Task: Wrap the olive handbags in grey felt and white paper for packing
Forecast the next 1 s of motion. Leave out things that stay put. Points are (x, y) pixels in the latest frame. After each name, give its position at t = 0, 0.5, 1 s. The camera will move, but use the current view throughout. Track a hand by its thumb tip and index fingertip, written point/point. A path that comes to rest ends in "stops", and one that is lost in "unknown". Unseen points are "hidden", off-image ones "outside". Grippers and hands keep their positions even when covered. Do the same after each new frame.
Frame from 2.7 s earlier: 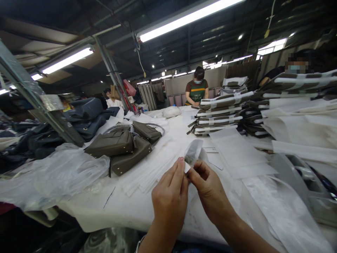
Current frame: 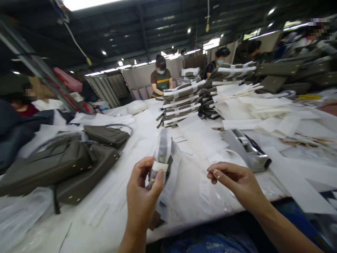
olive handbag wrapped in white paper with coiled strap: (163, 179) (157, 185) (161, 181)
left hand: (160, 170)/(151, 161) (162, 177)/(154, 166) (166, 179)/(157, 167)
right hand: (212, 173)/(207, 173) (166, 171)/(173, 181) (173, 170)/(166, 160)

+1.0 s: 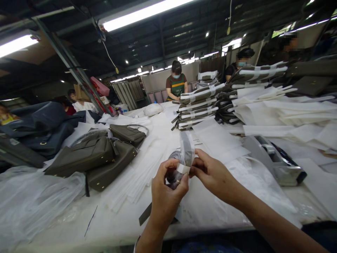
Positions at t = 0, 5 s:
olive handbag wrapped in white paper with coiled strap: (180, 177) (160, 128)

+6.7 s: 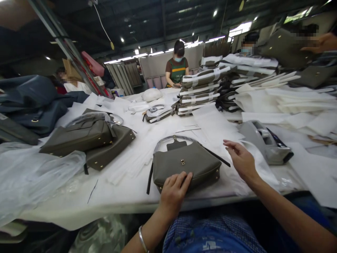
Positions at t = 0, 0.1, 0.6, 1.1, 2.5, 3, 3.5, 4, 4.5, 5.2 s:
olive handbag with gold clasp: (185, 165) (187, 167) (189, 171) (189, 168) (185, 165) stops
white wrapping paper sheet: (216, 126) (216, 126) (216, 126) (216, 126) (213, 122) (187, 155) (181, 167) (183, 169) (185, 166) (186, 167)
left hand: (184, 184)/(192, 174) (190, 190)/(196, 179) (184, 200)/(186, 171) (183, 192)/(192, 178) (189, 184)/(197, 175) (189, 188)/(196, 177) (189, 190)/(195, 181) (186, 193)/(193, 181) (187, 175)/(184, 160) (187, 180)/(187, 166)
right hand: (228, 148)/(223, 145) (217, 158)/(212, 149) (210, 185)/(200, 173) (205, 190)/(194, 173) (221, 113)/(221, 114) (199, 177)/(195, 174) (193, 174)/(182, 165) (196, 176)/(184, 168) (197, 174)/(187, 163) (198, 174)/(189, 169)

